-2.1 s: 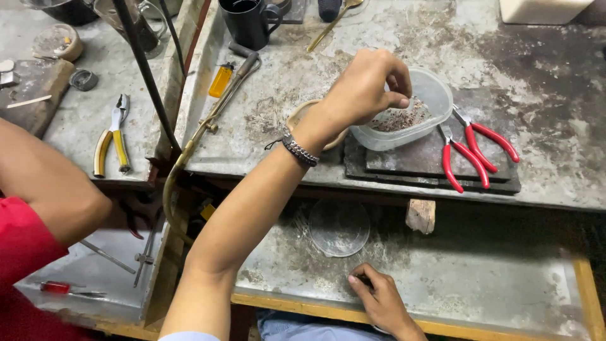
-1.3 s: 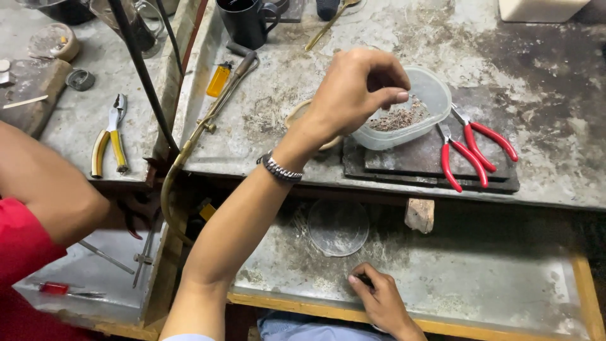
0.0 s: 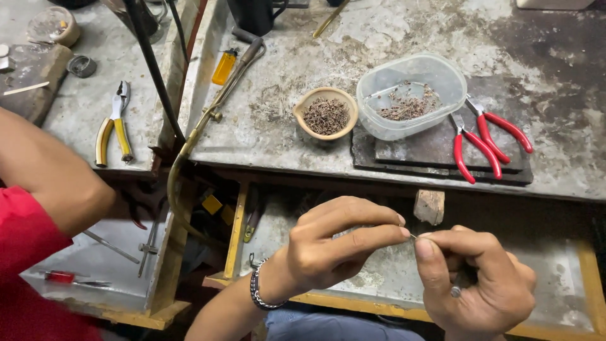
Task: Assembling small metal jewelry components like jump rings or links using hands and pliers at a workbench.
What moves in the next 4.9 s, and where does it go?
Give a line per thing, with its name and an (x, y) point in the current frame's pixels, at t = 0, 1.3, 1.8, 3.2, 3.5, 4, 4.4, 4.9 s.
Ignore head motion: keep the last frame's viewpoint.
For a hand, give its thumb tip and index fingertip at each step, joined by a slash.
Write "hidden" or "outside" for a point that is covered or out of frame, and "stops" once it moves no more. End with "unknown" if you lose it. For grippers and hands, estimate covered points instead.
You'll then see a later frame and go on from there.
small dark metal mandrel rod: (456, 284) (406, 255) (409, 260) (412, 274) (410, 276) (412, 280) (413, 288) (417, 291)
thin beaded wire pin: (414, 237) (400, 252) (405, 256) (409, 269) (407, 271) (409, 275) (408, 282) (411, 284)
left hand: (373, 239)/(406, 235) (400, 246)/(389, 246) (392, 248)/(398, 256) (399, 271)/(398, 269) (397, 273)/(395, 271) (393, 278)/(394, 272) (387, 285)/(393, 282) (383, 288)/(398, 284)
right hand: (425, 235)/(428, 239) (405, 259)/(419, 258) (405, 267)/(424, 264) (420, 276)/(430, 271) (421, 277)/(429, 274) (419, 279)/(426, 269) (413, 292)/(426, 279) (419, 291)/(430, 283)

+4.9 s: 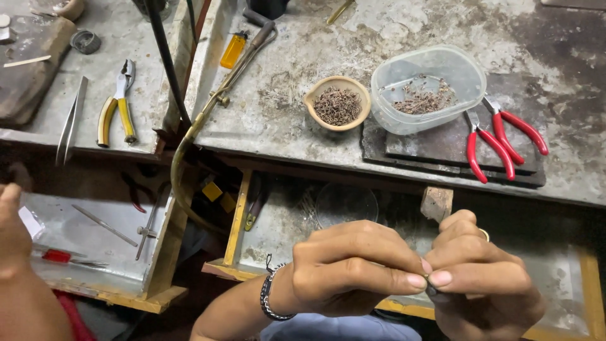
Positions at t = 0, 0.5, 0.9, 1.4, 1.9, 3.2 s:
small dark metal mandrel rod: (432, 289) (432, 283) (453, 273) (427, 241) (412, 249) (384, 273)
thin beaded wire pin: (428, 281) (429, 275) (425, 256) (384, 209) hidden hidden
left hand: (401, 284)/(417, 281) (403, 284)/(421, 274) (396, 265)/(419, 258) (374, 213)/(379, 211) (339, 99)/(339, 95) (333, 115)/(331, 107)
right hand: (434, 289)/(446, 281) (435, 283)/(449, 276) (429, 268)/(430, 250) (404, 239)/(409, 225) (394, 250)/(395, 251) (368, 273)/(372, 281)

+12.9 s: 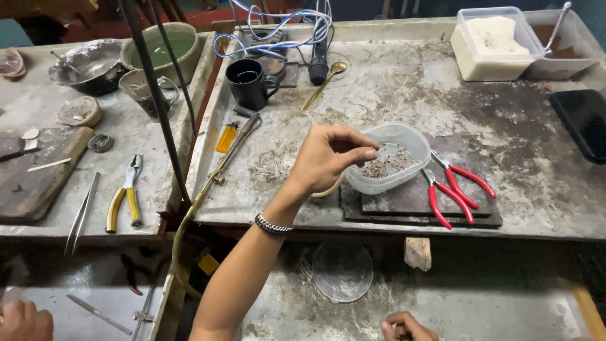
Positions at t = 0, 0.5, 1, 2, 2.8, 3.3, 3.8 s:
small dark metal mandrel rod: (401, 332) (443, 300) (450, 284) hidden (397, 292) (391, 293) (391, 296)
thin beaded wire pin: (379, 148) (391, 260) (392, 267) (395, 283) (392, 299) (386, 301) (386, 304)
left hand: (378, 157)/(378, 150) (384, 257)/(382, 248) (400, 291)/(403, 269) (372, 283)/(383, 279) (389, 289)/(383, 293) (377, 287)/(373, 291) (376, 292)/(373, 292)
right hand: (387, 318)/(389, 321) (404, 269)/(408, 259) (408, 266)/(405, 260) (407, 281)/(410, 284) (406, 300)/(414, 287) (390, 304)/(400, 298) (390, 308)/(403, 299)

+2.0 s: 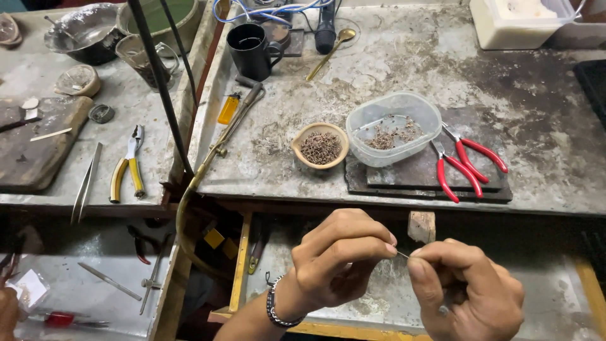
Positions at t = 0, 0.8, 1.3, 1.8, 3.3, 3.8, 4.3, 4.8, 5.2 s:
small dark metal mandrel rod: hidden (404, 264) (397, 264) (396, 267) (401, 270) (402, 272) (402, 275) (411, 279) (436, 278)
thin beaded wire pin: (401, 254) (398, 269) (391, 271) (391, 275) (397, 268) (398, 269) (397, 272) (397, 280) (398, 268)
left hand: (378, 252)/(390, 248) (395, 259)/(389, 263) (383, 257)/(379, 261) (382, 261)/(378, 262) (390, 264)/(385, 265) (389, 265)/(383, 266) (388, 266)/(383, 270) (374, 280)/(375, 280) (384, 276)/(362, 264)
right hand: (414, 253)/(417, 257) (412, 271)/(421, 259) (396, 275)/(407, 269) (395, 279)/(409, 270) (400, 274)/(420, 274) (408, 273)/(418, 272) (408, 272)/(412, 272) (411, 279)/(422, 267) (415, 277)/(408, 256)

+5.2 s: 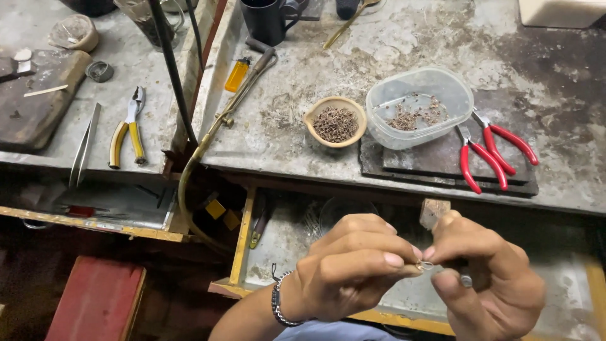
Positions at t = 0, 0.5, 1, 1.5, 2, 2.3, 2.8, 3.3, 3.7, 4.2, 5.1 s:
small dark metal mandrel rod: (465, 279) (468, 272) (469, 237) (506, 233) (463, 254) (387, 272) (373, 287) (374, 284) stops
thin beaded wire pin: (425, 266) (427, 261) (432, 254) (361, 203) hidden hidden hidden hidden hidden hidden hidden
left hand: (410, 275)/(389, 262) (420, 269)/(394, 253) (433, 265)/(424, 240) (361, 206)/(357, 199) (351, 109)/(346, 102) (417, 118)/(421, 101) (409, 127)/(412, 117) (431, 109)/(428, 99) (430, 101)/(435, 82) (429, 93)/(434, 90) (429, 104)/(433, 91)
right hand: (442, 277)/(432, 252) (440, 265)/(431, 257) (441, 251)/(429, 253) (475, 227)/(468, 224) (440, 247)/(436, 246) (375, 273)/(372, 272) (361, 282)/(363, 285) stops

